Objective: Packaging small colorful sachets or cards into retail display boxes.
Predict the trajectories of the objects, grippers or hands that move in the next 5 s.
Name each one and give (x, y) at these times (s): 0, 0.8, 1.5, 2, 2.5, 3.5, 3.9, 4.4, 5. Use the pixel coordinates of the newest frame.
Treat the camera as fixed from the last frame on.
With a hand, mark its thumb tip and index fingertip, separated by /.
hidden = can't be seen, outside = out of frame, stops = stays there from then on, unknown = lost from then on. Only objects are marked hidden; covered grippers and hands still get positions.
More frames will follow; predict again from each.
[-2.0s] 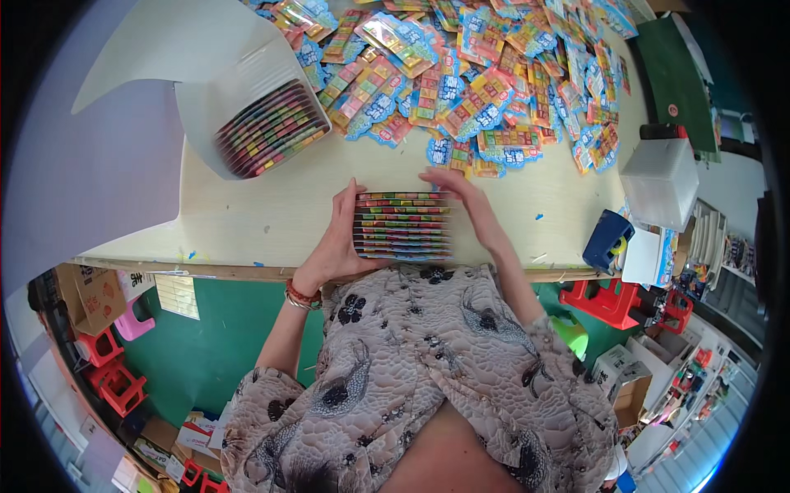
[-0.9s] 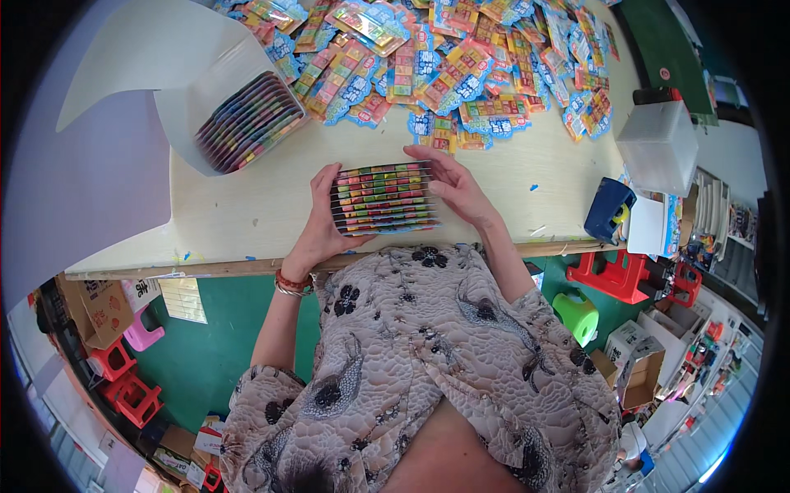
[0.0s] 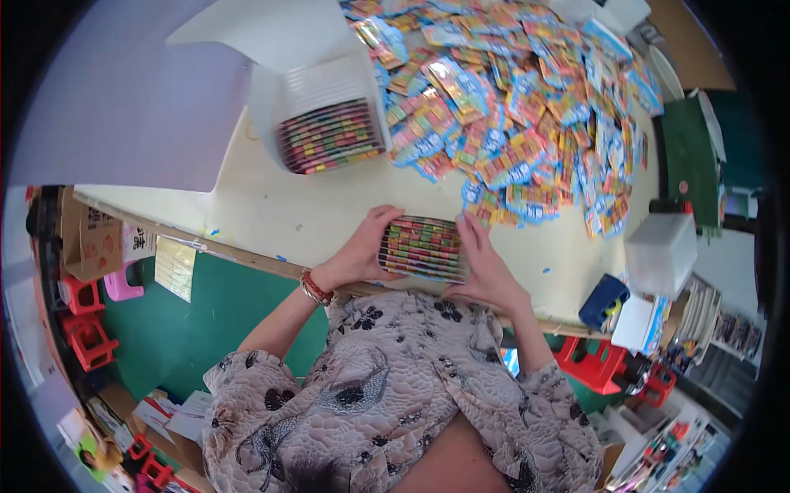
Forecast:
thick stack of colorful candy cards: (422, 249) (297, 66) (336, 67) (333, 68) (401, 139) (452, 197) (458, 187) (441, 176) (444, 176)
filled blue candy display box: (321, 117) (321, 117) (321, 117) (321, 117) (385, 175) (436, 222) (439, 218) (426, 213) (425, 207)
left hand: (401, 275)/(399, 210) (286, 105)/(261, 43) (320, 106)/(307, 44) (312, 78)/(287, 50) (328, 152)/(332, 117) (383, 233)/(392, 193) (392, 245)/(394, 199) (368, 253)/(370, 216) (428, 282)/(442, 256)
right hand: (441, 291)/(459, 217) (342, 95)/(326, 21) (348, 83)/(339, 74) (354, 57)/(361, 31) (458, 166)/(472, 130) (452, 157)/(444, 146) (416, 173)/(411, 162) (469, 212)/(472, 204) (460, 239)/(463, 210)

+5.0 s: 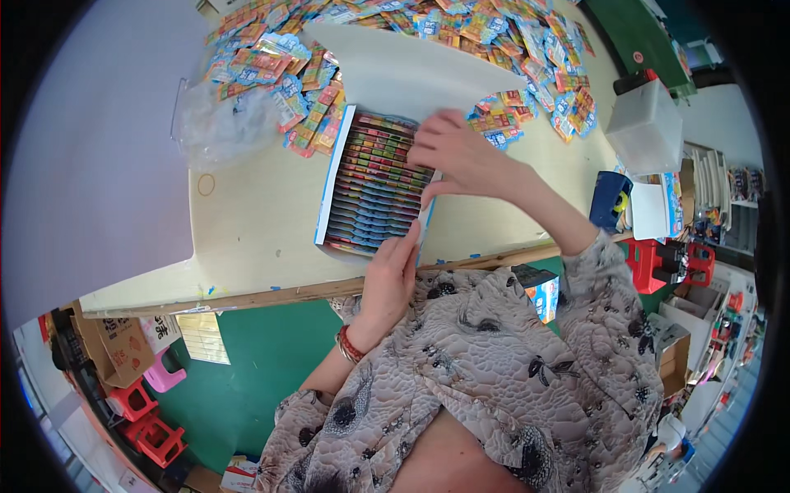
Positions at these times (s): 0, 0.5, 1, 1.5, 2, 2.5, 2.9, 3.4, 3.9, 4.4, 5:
filled blue candy display box: (378, 185) (381, 183) (394, 182) (399, 177) (402, 188) (397, 195) (397, 193) (397, 192) (390, 186) (410, 187) (413, 179)
left hand: (414, 254)/(416, 224) (409, 262)/(413, 232) (336, 131)/(315, 99) (345, 130)/(351, 102) (370, 255)/(356, 198) (356, 259)/(353, 234) (361, 259)/(358, 242) (364, 261)/(367, 245) (383, 259)/(406, 247) (406, 262)/(422, 256) (414, 243)/(428, 234)
right hand: (427, 200)/(417, 171) (421, 180)/(448, 138) (423, 116)/(419, 109) (443, 122)/(427, 102) (449, 245)/(447, 190) (447, 244)/(441, 221) (449, 244)/(438, 228) (448, 246)/(437, 233) (436, 252)/(427, 240) (452, 262)/(446, 251) (615, 216)/(609, 215)

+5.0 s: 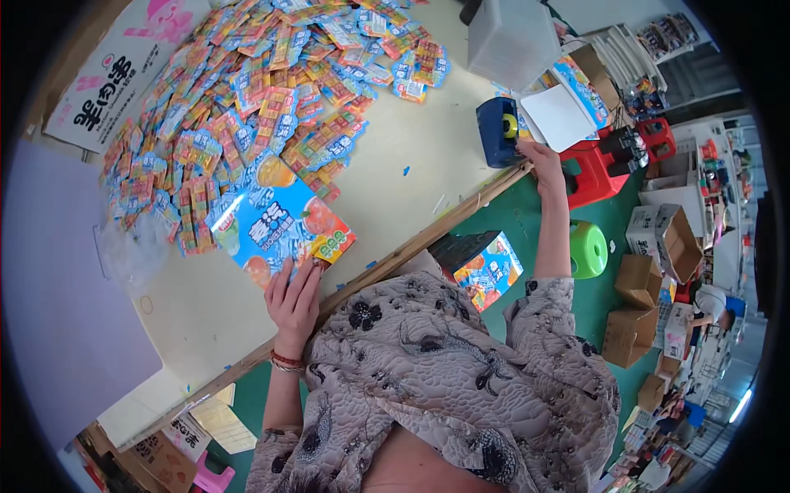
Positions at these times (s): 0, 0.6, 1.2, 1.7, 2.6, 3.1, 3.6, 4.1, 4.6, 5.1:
filled blue candy display box: (279, 226) (279, 226) (283, 221) (282, 225) (287, 232) (513, 254) (497, 269) stops
empty blue and white display box: (564, 111) (564, 111) (564, 111) (564, 111) (564, 111) (564, 111) (564, 111) (564, 111) (564, 111) (575, 124)
left hand: (312, 280)/(315, 268) (314, 279)/(316, 266) (319, 285)/(324, 265) (333, 279)/(324, 259) (271, 273)/(254, 262) (408, 305)/(390, 233) (371, 267)/(375, 236) (321, 279)/(312, 248) (317, 282)/(295, 252) (320, 281)/(297, 251)
right hand: (521, 141)/(515, 143) (510, 160)/(506, 164) (333, 263)/(336, 269) (343, 271)/(336, 271) (304, 201)/(311, 180) (538, 276)/(526, 263) (516, 285)/(507, 277) (554, 255)/(551, 259) (543, 47)/(545, 40) (590, 111)/(608, 114)

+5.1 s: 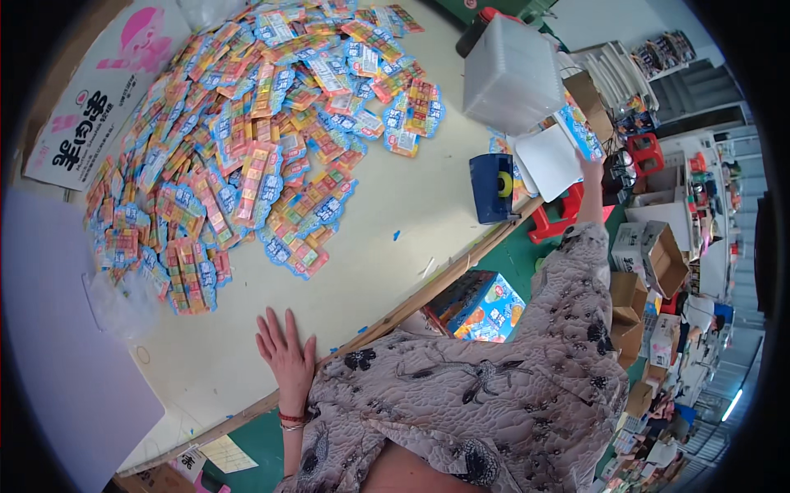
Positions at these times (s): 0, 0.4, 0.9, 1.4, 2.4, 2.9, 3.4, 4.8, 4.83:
empty blue and white display box: (558, 157) (554, 156) (633, 132) (463, 198) (282, 211) (268, 226) (286, 245) (303, 250) (302, 254)
right hand: (575, 147)/(592, 148) (563, 170)/(561, 179) (665, 174)/(666, 171) (669, 241)/(678, 231) (283, 200)/(294, 180) (264, 238)/(253, 223) (300, 247)/(273, 215) (307, 241)/(292, 228) (308, 244)/(292, 229)

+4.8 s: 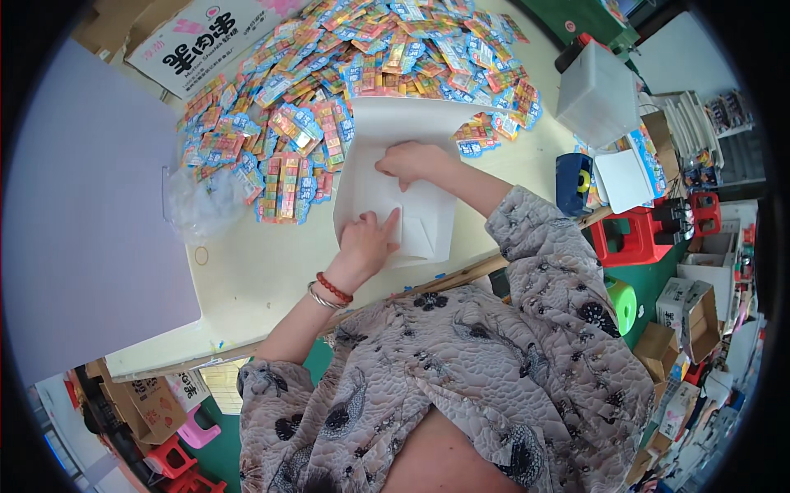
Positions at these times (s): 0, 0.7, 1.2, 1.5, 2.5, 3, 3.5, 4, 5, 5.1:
empty blue and white display box: (397, 203) (391, 205) (378, 208) (386, 210) (383, 216) (381, 220) (385, 219) (403, 202) stops
clear ribbed plastic tray: hidden hidden hidden (618, 87) (614, 84) (613, 82) (664, 41) (515, 171) (404, 213) (405, 214)
left hand: (395, 246)/(395, 210) (396, 226)/(390, 225) (398, 239)/(391, 221) (411, 245)/(414, 199) unknown
right hand: (409, 192)/(398, 175) (402, 200)/(383, 176) (497, 166)/(494, 163) (616, 108)/(620, 104) (619, 114)/(621, 115) (620, 105)/(622, 104) (691, 66)/(691, 60) (584, 106)/(584, 97) (399, 157)/(391, 152) (399, 159)/(391, 155)

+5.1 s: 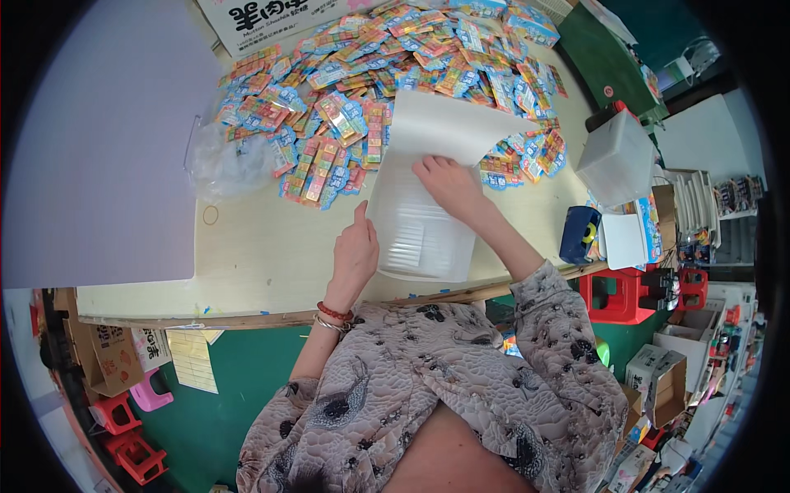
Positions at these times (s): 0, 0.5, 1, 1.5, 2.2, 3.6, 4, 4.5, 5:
empty blue and white display box: (423, 219) (291, 237) (230, 258) stops
clear ribbed plastic tray: (422, 227) (297, 250) (236, 264) stops
small bunch of colorful candy cards: (317, 170) (317, 170) (317, 170) (334, 178) (364, 231) (377, 231) (374, 230) (369, 244) (378, 252)
few colorful candy cards: hidden (423, 139) (423, 139) (423, 139) (423, 139) (383, 143) (360, 149) (355, 223) (377, 244)
left hand: (368, 221)/(362, 203) (248, 274)/(239, 262) (245, 253)/(228, 242) (329, 179)/(292, 186) (371, 242)/(360, 223) (358, 247)/(353, 230) (358, 245)/(350, 229) (362, 260)/(346, 240) (366, 266)/(357, 242)
right hand: (429, 174)/(423, 169) (441, 165)/(438, 156) (353, 178)/(366, 170) (344, 184)/(346, 180) (383, 235)/(373, 221) (384, 155)/(407, 147) (372, 146)/(391, 140) (367, 211)/(365, 203) (376, 173)/(367, 145)

